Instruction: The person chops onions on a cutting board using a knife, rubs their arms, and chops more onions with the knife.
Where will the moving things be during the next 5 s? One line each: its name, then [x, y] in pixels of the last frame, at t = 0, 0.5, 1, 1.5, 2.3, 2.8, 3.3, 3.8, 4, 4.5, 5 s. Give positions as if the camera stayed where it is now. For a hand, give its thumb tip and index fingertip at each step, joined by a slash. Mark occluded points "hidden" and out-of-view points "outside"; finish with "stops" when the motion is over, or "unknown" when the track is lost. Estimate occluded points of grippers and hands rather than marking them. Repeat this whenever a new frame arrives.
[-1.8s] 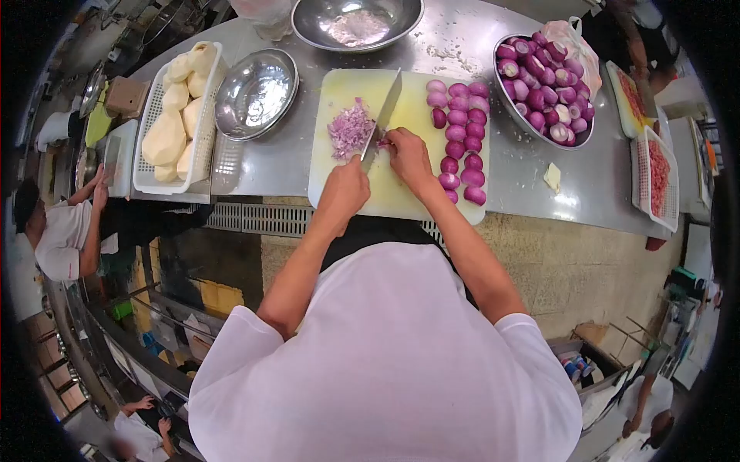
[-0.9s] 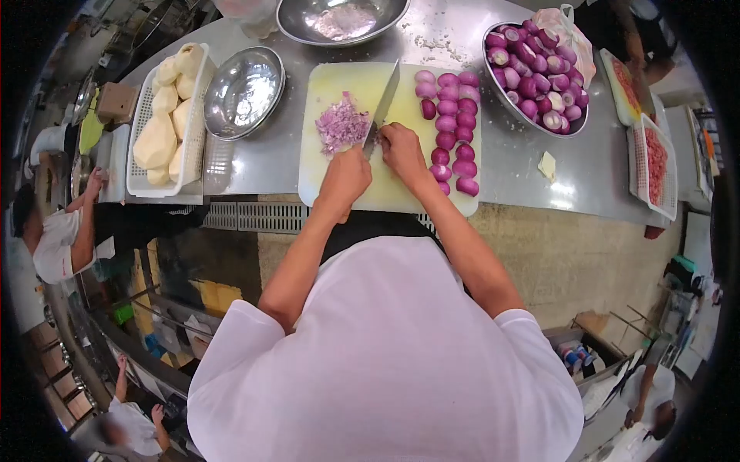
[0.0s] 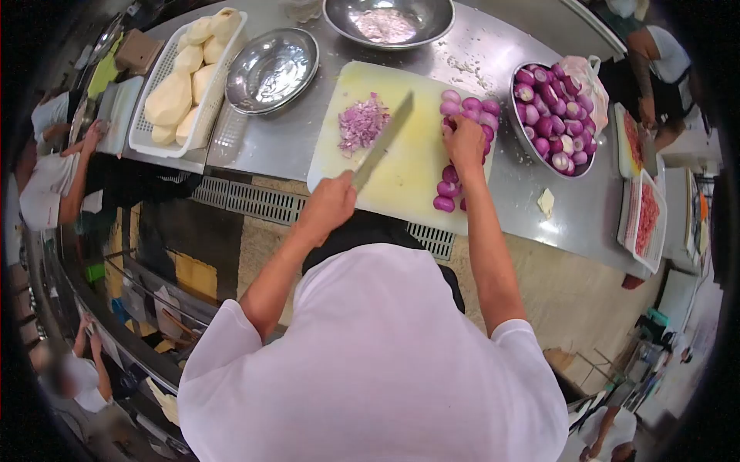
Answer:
cleaver with wooden handle: [384, 140] [368, 127] [378, 134] [383, 134] [388, 151] [389, 155] [390, 156] [386, 148] [386, 155] stops
dark red onion half: [450, 122] [391, 142] [388, 142] [391, 142] [395, 144] stops
left hand: [351, 184]/[344, 186] [344, 176]/[336, 179] [355, 187]/[350, 189] [356, 187]/[350, 188] [346, 196]/[343, 191] [340, 201]/[339, 192] [338, 200]/[337, 193] [339, 197]/[336, 191] [337, 202]/[335, 199] stops
right hand: [446, 125]/[450, 118] [397, 143]/[393, 139] [397, 143]/[391, 135] [396, 143]/[394, 138] [402, 150]/[401, 145] stops

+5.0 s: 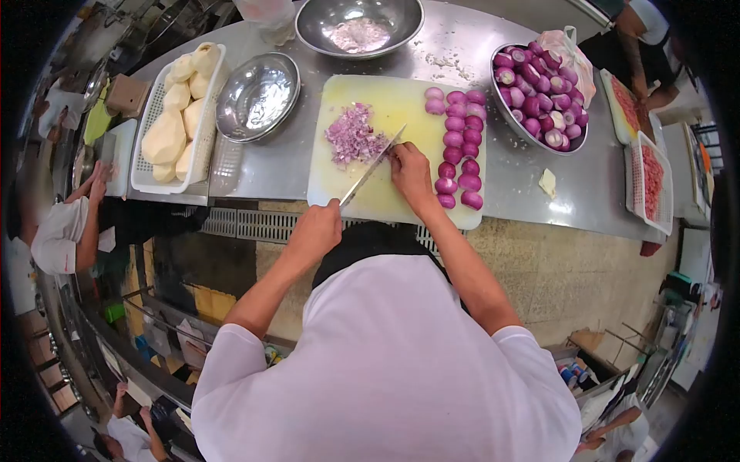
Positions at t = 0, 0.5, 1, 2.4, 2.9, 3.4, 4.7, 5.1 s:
cleaver with wooden handle: [373, 165] [378, 168] [378, 173] [357, 159] [366, 142] [369, 139] [383, 133] [385, 135]
pale purple onion half: [435, 106] [435, 106] [435, 106] [407, 127] [382, 146] [384, 148] [391, 148] [391, 150]
left hand: [336, 218]/[332, 214] [338, 222]/[334, 219] [338, 218]/[334, 216] [334, 202]/[331, 204] [349, 196]/[346, 196] [354, 198]/[352, 201] [366, 186]/[362, 186] [362, 185]/[357, 182]
right hand: [396, 155]/[393, 152] [400, 159]/[399, 155] [401, 161]/[401, 158] [412, 127]/[413, 120] [391, 146]/[385, 138] [394, 148]/[386, 137] [397, 151]/[393, 143] [400, 153]/[398, 148]

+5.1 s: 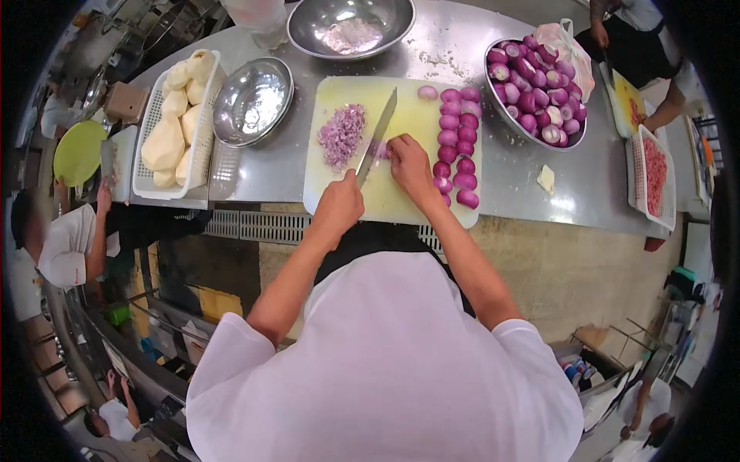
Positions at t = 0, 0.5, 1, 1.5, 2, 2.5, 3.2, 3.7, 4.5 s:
cleaver with wooden handle: [377, 136] [388, 143] [390, 149] [380, 141] [382, 141] [372, 141] [385, 139] [390, 134] [382, 183]
left hand: [354, 187]/[350, 184] [354, 200]/[352, 194] [356, 202]/[355, 197] [353, 195]/[349, 192] [359, 193]/[354, 192] [351, 196]/[348, 192] [365, 188]/[359, 192] [365, 181]/[362, 182] [348, 223]/[347, 226]
right hand: [393, 153]/[391, 149] [396, 152]/[393, 147] [397, 155]/[395, 149] [394, 154]/[388, 147] [394, 152]/[390, 147] [392, 155]/[389, 151] [395, 155]/[392, 153] [402, 154]/[400, 153] [432, 93]/[424, 88]

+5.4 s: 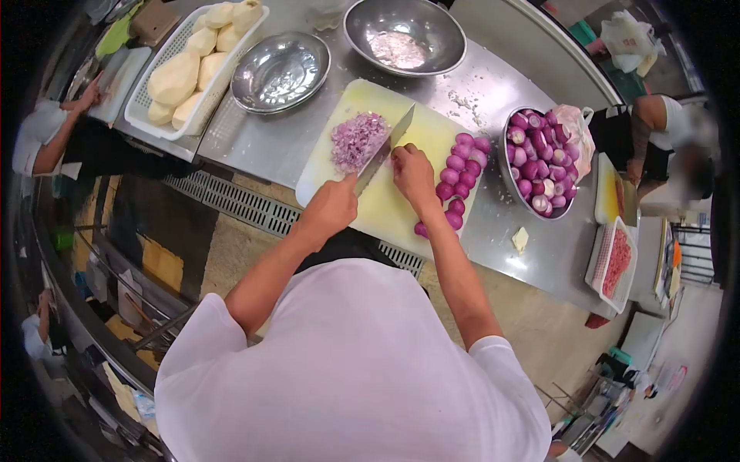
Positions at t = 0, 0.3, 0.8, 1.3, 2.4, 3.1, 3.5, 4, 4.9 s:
cleaver with wooden handle: [385, 150] [389, 152] [397, 144] [404, 141] [410, 143] [415, 144] [403, 141] [410, 129] [409, 133]
pale purple onion half: [393, 161] [394, 162] [397, 160] [400, 162] [398, 169] [401, 169] [409, 173] hidden hidden
left hand: [350, 194]/[348, 189] [357, 193]/[353, 191] [365, 184]/[360, 181] [374, 183]/[371, 180] [374, 183]/[373, 178] [380, 181]/[377, 179] [370, 183]/[368, 176] [387, 171]/[377, 157] [448, 196]/[458, 191]
right hand: [399, 161]/[397, 157] [398, 161]/[396, 154] [402, 163]/[401, 157] [404, 168]/[403, 161] [405, 171]/[403, 165] [405, 175]/[403, 168] [413, 188]/[413, 177] [495, 229]/[503, 219] [523, 228]/[530, 220]

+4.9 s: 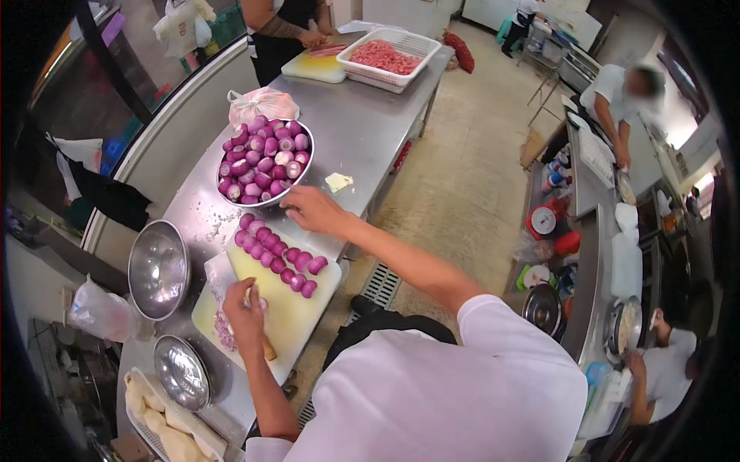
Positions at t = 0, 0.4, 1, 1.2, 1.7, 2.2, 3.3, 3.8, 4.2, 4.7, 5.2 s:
left hand: [255, 289]/[251, 281] [342, 280]/[338, 272] [380, 277]/[388, 250] [384, 269]/[397, 231] [406, 254]/[413, 208] [392, 235]/[410, 209] [380, 261]/[386, 240] [379, 273]/[384, 251] [369, 293]/[369, 265] [354, 314]/[340, 286] [304, 326]/[291, 298]
right hand: [291, 212]/[285, 204] [280, 194]/[275, 188] [284, 185]/[277, 177] [286, 163]/[282, 156] [288, 140]/[287, 137] [278, 157]/[273, 152] [262, 205]/[262, 201] [260, 217]/[259, 211] [254, 245]/[250, 237] [233, 278]/[231, 273] [218, 300]/[214, 294]

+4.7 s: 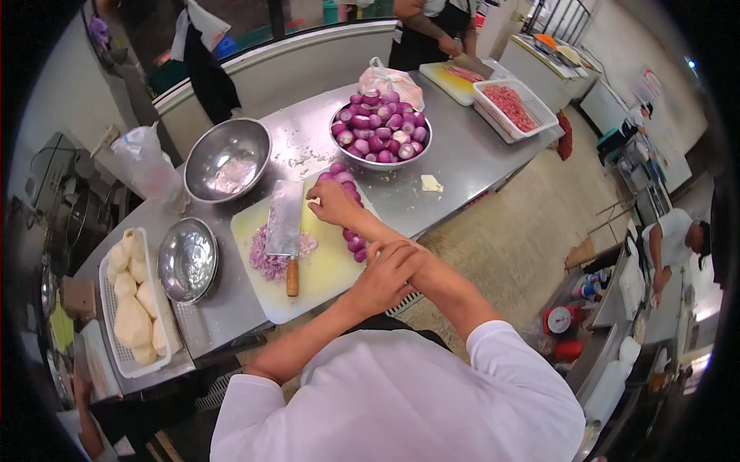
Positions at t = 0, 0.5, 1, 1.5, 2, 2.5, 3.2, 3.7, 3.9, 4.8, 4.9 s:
left hand: [413, 289]/[425, 257] [374, 273]/[385, 241] [351, 276]/[384, 252] [383, 263]/[395, 245] [391, 291]/[403, 274] [375, 283]/[386, 275] [277, 227]/[271, 211] [367, 294]/[374, 279] [388, 307]/[399, 297] [299, 272]/[286, 263] [298, 271]/[287, 258]
right hand: [310, 204]/[310, 199] [283, 214]/[281, 207] [277, 215]/[273, 208] [284, 221]/[283, 219] [291, 219]/[288, 212] [284, 245]/[283, 239] [282, 260]/[283, 255] [286, 259]/[284, 253] [286, 258]/[284, 254] [330, 251]/[327, 247] [328, 247]/[322, 241]

